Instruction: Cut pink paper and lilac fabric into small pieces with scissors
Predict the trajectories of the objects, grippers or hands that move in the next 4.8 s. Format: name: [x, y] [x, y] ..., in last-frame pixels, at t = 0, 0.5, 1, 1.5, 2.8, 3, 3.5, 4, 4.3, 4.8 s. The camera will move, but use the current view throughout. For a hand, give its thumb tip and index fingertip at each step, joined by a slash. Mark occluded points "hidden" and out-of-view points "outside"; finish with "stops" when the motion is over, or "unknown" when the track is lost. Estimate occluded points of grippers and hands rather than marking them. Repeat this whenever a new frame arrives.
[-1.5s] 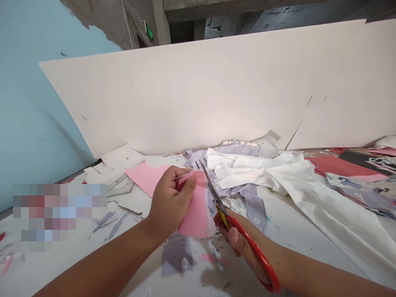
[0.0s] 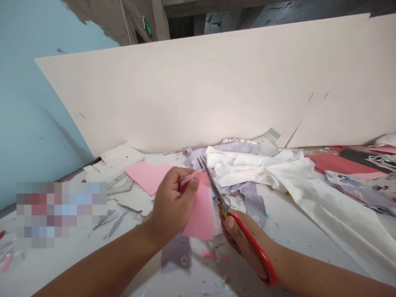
red and yellow handled scissors: [228, 213] [226, 212] [226, 212] [243, 196] [248, 191] [247, 190] [250, 185] stops
small pink paper rectangle: [200, 208] [198, 207] [197, 207] [210, 229] [207, 205] [218, 220] [220, 216] [214, 204] stops
small lilac floral fabric piece: [217, 220] [215, 220] [214, 221] hidden [208, 230] [206, 248] [205, 237] hidden hidden hidden
left hand: [195, 179]/[192, 182] [194, 178]/[191, 180] [194, 178]/[191, 179] [212, 200]/[205, 205] [209, 199]/[208, 192] [217, 212]/[218, 203] [218, 219]/[215, 205] [202, 198]/[199, 190] [205, 199]/[200, 194] [203, 203]/[198, 193]
right hand: [223, 215]/[237, 242] [221, 217]/[240, 240] [221, 216]/[236, 244] [224, 206]/[234, 214] [233, 194]/[231, 199] [232, 196]/[236, 205] [232, 196]/[244, 194] [231, 201]/[242, 195] stops

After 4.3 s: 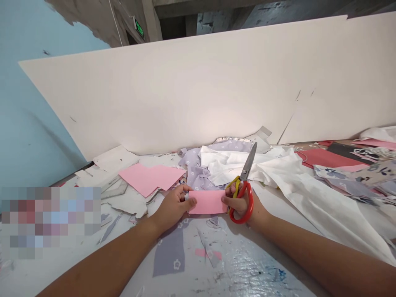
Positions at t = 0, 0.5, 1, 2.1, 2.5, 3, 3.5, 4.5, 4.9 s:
red and yellow handled scissors: [242, 184] [242, 184] [245, 184] [271, 151] [235, 183] [238, 176] [230, 189] [231, 194] [233, 191]
small pink paper rectangle: [207, 202] [205, 202] [205, 202] [190, 209] [179, 207] stops
small lilac floral fabric piece: hidden hidden hidden [236, 197] [214, 233] [201, 216] [209, 214] [215, 223] [210, 214]
left hand: [197, 199]/[194, 194] [196, 202]/[192, 193] [195, 199]/[191, 197] [184, 192]/[187, 186] [215, 217]/[213, 212] [202, 200]/[204, 196] [154, 168]/[150, 162] [211, 230]/[206, 189] [200, 209]/[212, 201]
right hand: [224, 198]/[234, 194] [222, 199]/[232, 194] [221, 196]/[233, 194] [246, 188]/[256, 172] [221, 211]/[225, 198] [226, 184]/[227, 183] [217, 204]/[230, 201] [223, 215]/[221, 214] [221, 211]/[216, 208]

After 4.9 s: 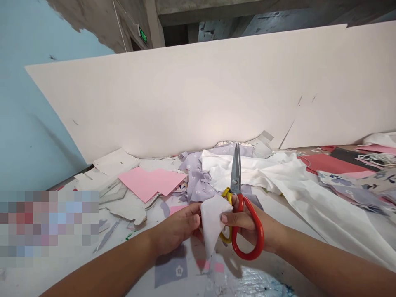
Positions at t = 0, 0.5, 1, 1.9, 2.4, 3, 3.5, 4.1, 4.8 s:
red and yellow handled scissors: [236, 200] [228, 199] [227, 208] [241, 208] stops
small lilac floral fabric piece: [212, 223] [198, 224] [198, 218] [211, 220] [209, 220] [208, 222] [206, 225] [211, 227] [208, 225]
left hand: [202, 218]/[214, 209] [197, 216]/[197, 210] [196, 211]/[196, 204] [203, 211]/[202, 213] [203, 214]/[197, 211] [197, 215]/[196, 214] [203, 209]/[195, 219] [209, 227]/[195, 222] [207, 223]/[194, 210]
right hand: [224, 220]/[218, 217] [221, 211]/[227, 211] [231, 210]/[236, 213] [215, 208]/[216, 211] [219, 213]/[218, 211] [222, 216]/[220, 216] [214, 226]/[219, 219] [213, 225]/[214, 213] [213, 213]/[215, 216]

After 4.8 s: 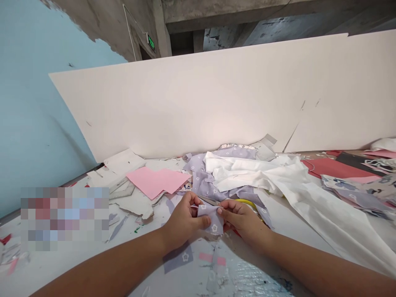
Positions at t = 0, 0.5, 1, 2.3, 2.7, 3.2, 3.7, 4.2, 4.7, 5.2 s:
small lilac floral fabric piece: [211, 220] [210, 218] [210, 225] [210, 220] [211, 223] [212, 236] [213, 214] [213, 212] stops
left hand: [211, 218]/[198, 206] [210, 217]/[198, 204] [212, 220]/[209, 218] [205, 203]/[204, 208] [210, 209]/[206, 213] [215, 216]/[209, 219] [208, 212]/[205, 209] [208, 215]/[206, 212] [208, 210]/[207, 207] [205, 208]/[205, 205]
right hand: [216, 209]/[218, 213] [216, 213]/[216, 209] [218, 229]/[218, 225] [216, 206]/[216, 216] [215, 209]/[216, 217] [213, 218]/[214, 222] [220, 204]/[220, 205] [217, 209]/[219, 209] [218, 206]/[219, 207] [220, 205]/[220, 205]

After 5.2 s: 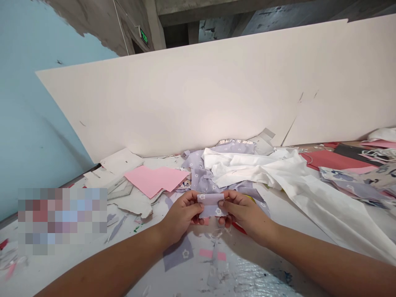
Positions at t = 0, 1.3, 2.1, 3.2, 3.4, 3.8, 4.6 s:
small lilac floral fabric piece: [212, 205] [215, 222] [212, 210] [219, 210] [219, 210] [217, 208] [215, 211]
left hand: [204, 205]/[204, 202] [211, 217]/[206, 217] [208, 207]/[208, 208] [208, 210]/[213, 208] [208, 214]/[214, 212] [205, 208]/[209, 211] [203, 207]/[204, 215]
right hand: [218, 202]/[219, 202] [220, 203]/[222, 212] [218, 207]/[218, 210] [223, 202]/[224, 197] [225, 201]/[227, 200] [225, 203]/[228, 202] [230, 200]/[229, 208]

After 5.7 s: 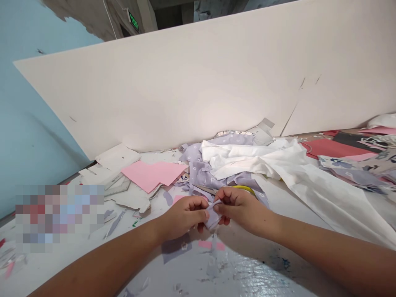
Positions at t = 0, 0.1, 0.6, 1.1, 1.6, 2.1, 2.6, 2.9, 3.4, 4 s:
small lilac floral fabric piece: [212, 215] [212, 215] [213, 208] [212, 205] [211, 203] [211, 203] [213, 210] [213, 209] [215, 214] [212, 215]
left hand: [211, 216]/[208, 218] [211, 214]/[207, 218] [212, 211]/[211, 209] [210, 207]/[212, 207] [210, 204]/[212, 202] [209, 206]/[211, 201] [212, 206]/[212, 212] [212, 209]/[211, 211] [214, 216]/[207, 218] [213, 219]/[211, 226]
right hand: [215, 206]/[216, 206] [215, 206]/[217, 204] [215, 200]/[216, 196] [215, 199]/[217, 195] [215, 198]/[214, 195] [214, 199]/[214, 201] [216, 204]/[214, 209] stops

